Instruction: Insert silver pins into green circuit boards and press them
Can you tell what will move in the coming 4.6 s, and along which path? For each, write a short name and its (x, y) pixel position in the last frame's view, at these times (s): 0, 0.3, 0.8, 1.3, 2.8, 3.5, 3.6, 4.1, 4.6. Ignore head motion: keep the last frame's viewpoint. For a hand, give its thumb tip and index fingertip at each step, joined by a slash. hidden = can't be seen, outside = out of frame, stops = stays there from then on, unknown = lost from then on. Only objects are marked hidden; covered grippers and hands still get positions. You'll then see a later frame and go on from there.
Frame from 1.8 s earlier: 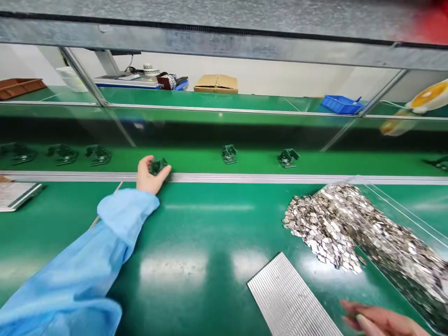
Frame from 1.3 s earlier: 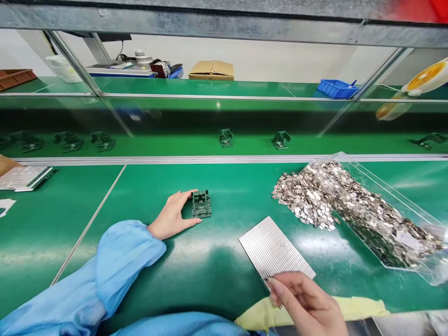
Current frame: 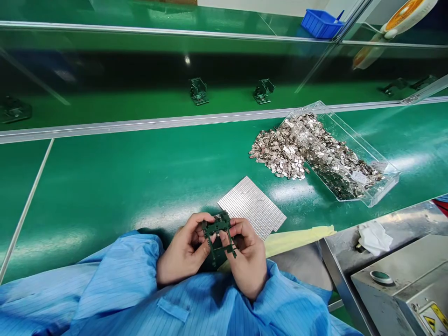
green circuit board: (219, 237) (217, 241) (215, 242) (219, 250) (241, 222) (241, 223) (241, 223) (244, 227) (301, 284)
left hand: (214, 237)/(214, 222) (215, 239)/(213, 224) (214, 237)/(213, 224) (218, 244)/(216, 229) (237, 228)/(234, 211) (236, 228)/(235, 212) (236, 228)/(235, 212) (238, 231)/(239, 215) (286, 276)/(290, 253)
right hand: (222, 232)/(225, 239) (226, 234)/(229, 239) (220, 236)/(232, 240) (224, 244)/(236, 250) (247, 224)/(246, 225) (250, 226)/(246, 223) (250, 226)/(246, 223) (243, 226)/(252, 230) (307, 329)/(335, 268)

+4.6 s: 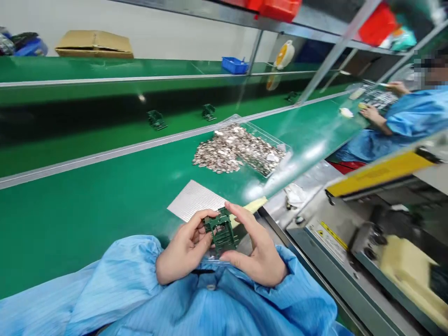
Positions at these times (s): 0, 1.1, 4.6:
green circuit board: (221, 231) outside hidden
green circuit board: hidden (354, 239) (131, 123)
left hand: (216, 233)/(220, 217) (378, 261)/(378, 234) (88, 156)/(67, 143)
right hand: (223, 256)/(230, 208) outside (215, 161)/(215, 164)

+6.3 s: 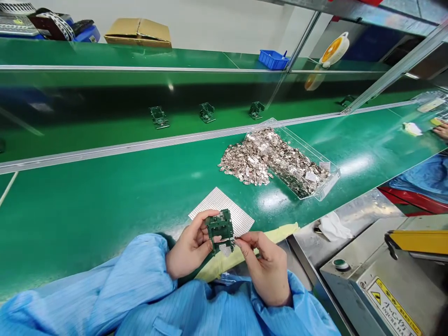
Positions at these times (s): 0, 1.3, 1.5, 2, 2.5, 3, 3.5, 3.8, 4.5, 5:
green circuit board: (220, 229) (219, 234) (217, 236) (218, 242) (190, 198) (196, 206) (203, 214) (204, 215) (208, 221) (211, 225)
ridged sheet of silver pins: (221, 213) (221, 213) (221, 213) (221, 213) (216, 222) (222, 211) stops
left hand: (220, 239)/(219, 216) (218, 235)/(218, 221) (218, 235)/(218, 224) (219, 243)/(218, 229) (194, 201)/(187, 192) (199, 208)/(195, 197) (204, 217)/(202, 204) (207, 220)/(204, 210) (208, 224)/(207, 212) (207, 229)/(209, 214)
right hand: (242, 241)/(240, 241) (223, 235)/(231, 233) (221, 235)/(233, 237) (223, 238)/(236, 249) (218, 205)/(215, 202) (223, 214)/(225, 214) (221, 225)/(221, 223) (218, 225)/(217, 226) (211, 228)/(210, 227) (211, 227)/(210, 229)

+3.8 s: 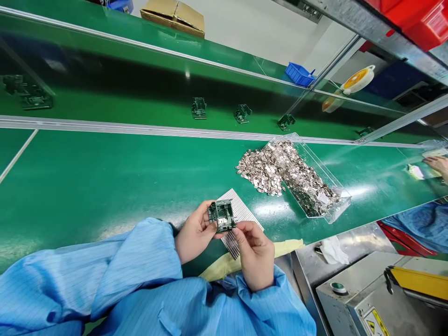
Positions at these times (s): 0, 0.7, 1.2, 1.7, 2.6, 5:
green circuit board: hidden hidden hidden hidden outside (181, 106)
green circuit board: (223, 215) (226, 222) (228, 226) (231, 234) hidden hidden
left hand: (227, 221)/(222, 209) (228, 225)/(224, 212) (223, 229)/(226, 215) (225, 236)/(227, 220) outside (187, 108)/(172, 95)

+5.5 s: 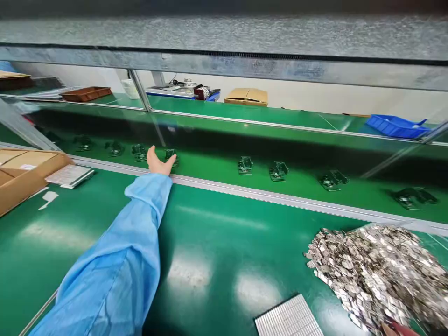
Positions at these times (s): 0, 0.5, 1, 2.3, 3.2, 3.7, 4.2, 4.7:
green circuit board: (169, 158) (247, 238) (251, 297) outside outside outside outside outside
left hand: (179, 158)/(161, 149) (226, 230)/(220, 207) (229, 277)/(223, 227) outside outside outside outside outside

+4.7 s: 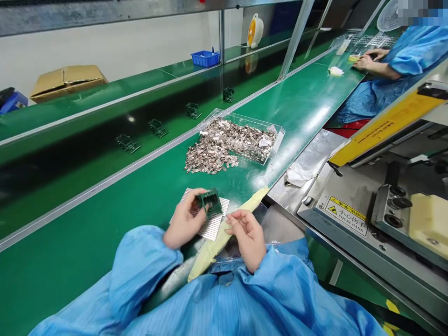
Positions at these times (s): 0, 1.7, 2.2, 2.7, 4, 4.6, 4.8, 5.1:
green circuit board: (209, 203) hidden (233, 194) (234, 192) (259, 206) (325, 230) outside outside
ridged sheet of silver pins: (206, 217) (231, 227) (226, 216) stops
right hand: (229, 218)/(231, 220) (246, 238)/(246, 245) (246, 201)/(243, 200) (233, 194)/(233, 196) (264, 207)/(269, 198) (325, 251)/(351, 212) outside unknown

